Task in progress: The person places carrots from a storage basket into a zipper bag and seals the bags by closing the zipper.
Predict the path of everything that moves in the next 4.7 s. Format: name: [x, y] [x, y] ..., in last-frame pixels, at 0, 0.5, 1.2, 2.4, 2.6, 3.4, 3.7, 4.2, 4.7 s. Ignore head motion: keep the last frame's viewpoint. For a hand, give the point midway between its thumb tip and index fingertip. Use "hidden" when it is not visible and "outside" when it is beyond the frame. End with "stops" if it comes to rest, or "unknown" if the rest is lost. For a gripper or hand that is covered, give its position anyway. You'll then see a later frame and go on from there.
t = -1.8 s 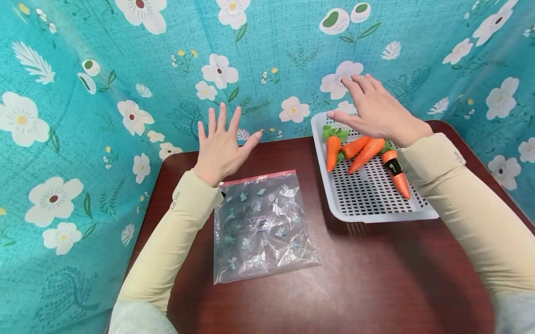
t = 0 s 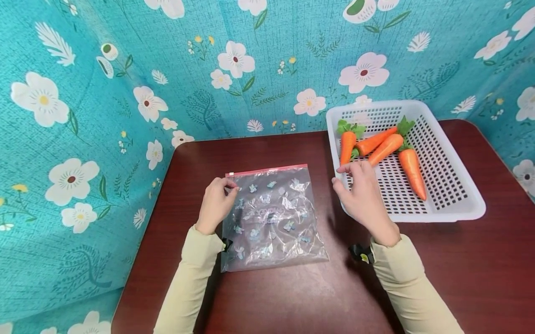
clear zipper bag with red seal: [272, 217] [272, 217] [272, 217] [278, 219] [278, 218] [278, 208] [277, 203] [273, 208] [279, 219]
left hand: [241, 189] [238, 192] [237, 194] [236, 179] [241, 180] [237, 174] [235, 172] [230, 171] [238, 171]
right hand: [343, 176] [342, 180] [342, 181] [343, 181] [343, 181] [343, 181] [341, 181] [342, 171] [331, 167]

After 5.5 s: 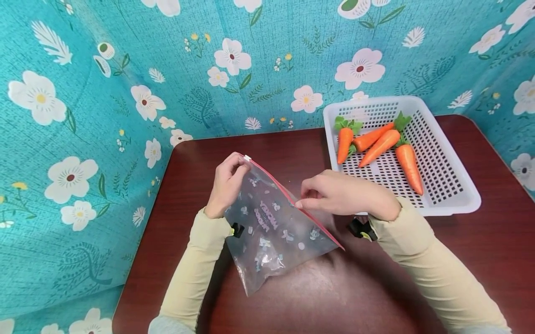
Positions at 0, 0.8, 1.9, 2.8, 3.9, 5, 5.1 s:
clear zipper bag with red seal: [274, 225] [276, 212] [274, 194] [280, 202] [290, 204] stops
left hand: [254, 166] [268, 149] [296, 184] [286, 191] [278, 211] [278, 202] [278, 200]
right hand: [306, 207] [302, 203] [297, 177] [317, 167] [337, 170] [340, 173] [341, 174]

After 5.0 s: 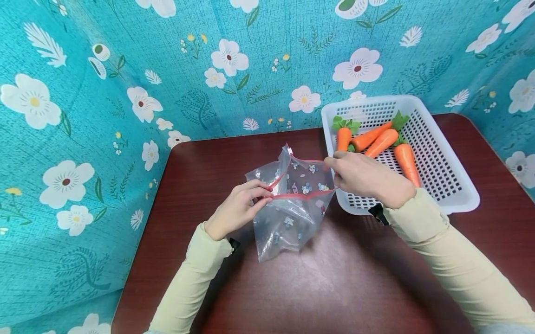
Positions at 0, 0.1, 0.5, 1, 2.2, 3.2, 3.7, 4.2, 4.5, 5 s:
left hand: [277, 203] [277, 201] [278, 198] [280, 197] [289, 195] [293, 197] stops
right hand: [339, 174] [340, 175] [339, 179] [342, 171] [355, 136] [351, 135] [348, 140] [345, 148] [350, 151] [357, 150]

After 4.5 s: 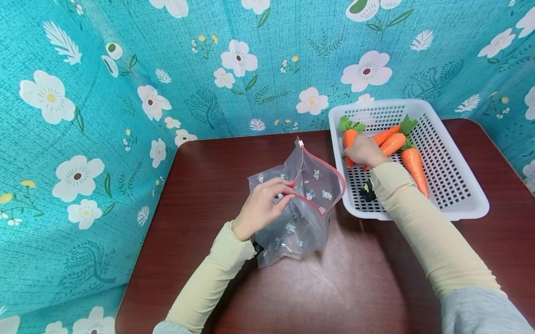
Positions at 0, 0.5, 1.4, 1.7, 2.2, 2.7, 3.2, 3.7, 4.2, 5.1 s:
clear zipper bag with red seal: [296, 206] [295, 204] [293, 204] [293, 202] [291, 201] [290, 201] [289, 199] [290, 194] stops
orange carrot with green leaves: [350, 145] [354, 142] [357, 141] [357, 140] [357, 137] [355, 136] [353, 134] [352, 132] [342, 140] [338, 154]
left hand: [300, 198] [300, 196] [299, 193] [298, 191] [296, 188] [295, 186] [295, 183] [295, 179] stops
right hand: [357, 154] [364, 153] [364, 147] [365, 146] [364, 145] [361, 141] [360, 139] [359, 138] [355, 148] [353, 157]

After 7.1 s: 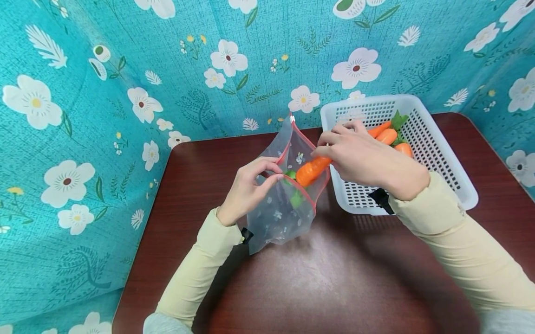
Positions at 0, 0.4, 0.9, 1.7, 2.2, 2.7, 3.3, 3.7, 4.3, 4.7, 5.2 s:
clear zipper bag with red seal: [284, 191] [288, 185] [288, 187] [289, 184] [295, 179] [299, 181] [300, 188] [301, 190] stops
orange carrot with green leaves: [314, 170] [319, 168] [306, 180] [300, 199] stops
left hand: [285, 177] [281, 174] [287, 174] [281, 170] [277, 165] [279, 170] [284, 180] [289, 182] stops
right hand: [331, 159] [335, 160] [318, 162] [333, 159] [343, 143] [347, 147] [349, 154] [351, 159] [354, 159] stops

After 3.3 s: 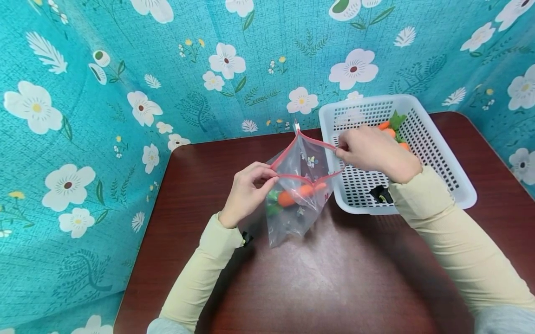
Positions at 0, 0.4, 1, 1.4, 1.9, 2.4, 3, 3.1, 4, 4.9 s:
left hand: [283, 180] [287, 183] [286, 180] [287, 177] [289, 180] [292, 180] stops
right hand: [347, 154] [349, 159] [352, 159] [355, 159] [353, 161] [355, 150] [368, 125] [370, 124] [384, 133] [385, 137]

